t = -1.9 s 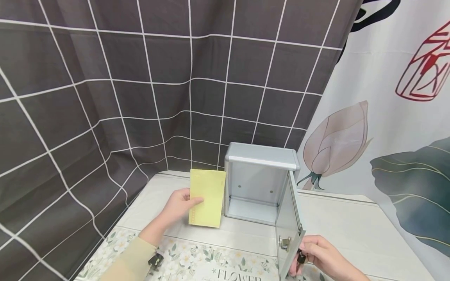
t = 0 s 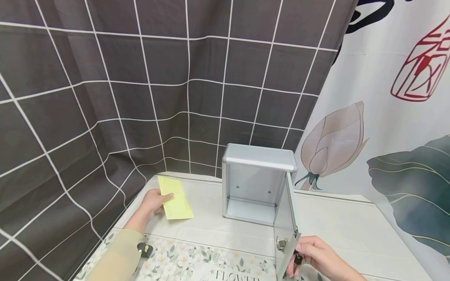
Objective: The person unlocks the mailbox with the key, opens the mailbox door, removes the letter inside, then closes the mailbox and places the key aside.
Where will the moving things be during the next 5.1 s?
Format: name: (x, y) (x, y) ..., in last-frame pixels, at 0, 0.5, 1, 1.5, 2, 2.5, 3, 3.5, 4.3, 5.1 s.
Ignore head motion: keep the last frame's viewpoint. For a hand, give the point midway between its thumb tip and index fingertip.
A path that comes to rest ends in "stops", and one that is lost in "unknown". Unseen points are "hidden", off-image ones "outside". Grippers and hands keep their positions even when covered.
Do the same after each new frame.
silver mailbox door with red characters: (287, 226) (287, 226) (287, 226) (287, 226) (286, 226) (286, 226) (286, 225) (286, 226) (284, 226) (274, 222)
bunch of black-headed keys: (297, 258) (298, 258) (298, 258) (298, 258) (298, 259) (297, 258) (298, 258) (297, 258) (294, 260) (276, 254)
left hand: (172, 197) (166, 200) (163, 203) (168, 194) (191, 191) (210, 191) (221, 192) (227, 191) stops
right hand: (297, 257) (297, 257) (297, 257) (296, 257) (296, 257) (296, 257) (296, 257) (296, 257) (294, 258) (275, 253)

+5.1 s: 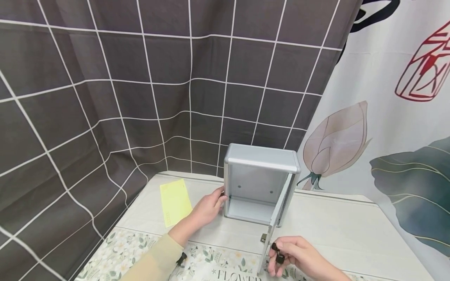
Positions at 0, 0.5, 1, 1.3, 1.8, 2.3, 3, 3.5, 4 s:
silver mailbox door with red characters: (276, 222) (269, 218) (264, 213) (262, 210) (259, 205) (257, 199) (258, 194) stops
bunch of black-headed keys: (278, 254) (264, 247) (255, 239) (250, 233) (243, 224) (239, 214) (237, 207) stops
right hand: (277, 253) (264, 247) (253, 238) (248, 233) (240, 222) (236, 210) (236, 203) stops

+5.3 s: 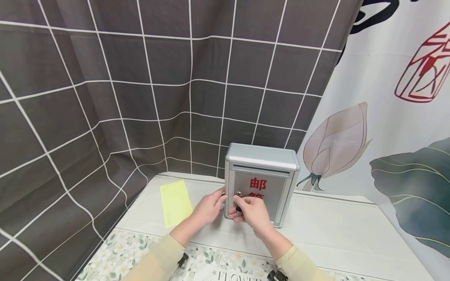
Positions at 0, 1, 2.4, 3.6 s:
bunch of black-headed keys: (238, 206) (239, 200) (242, 213) (256, 236)
right hand: (235, 203) (241, 204) (239, 211) (253, 234)

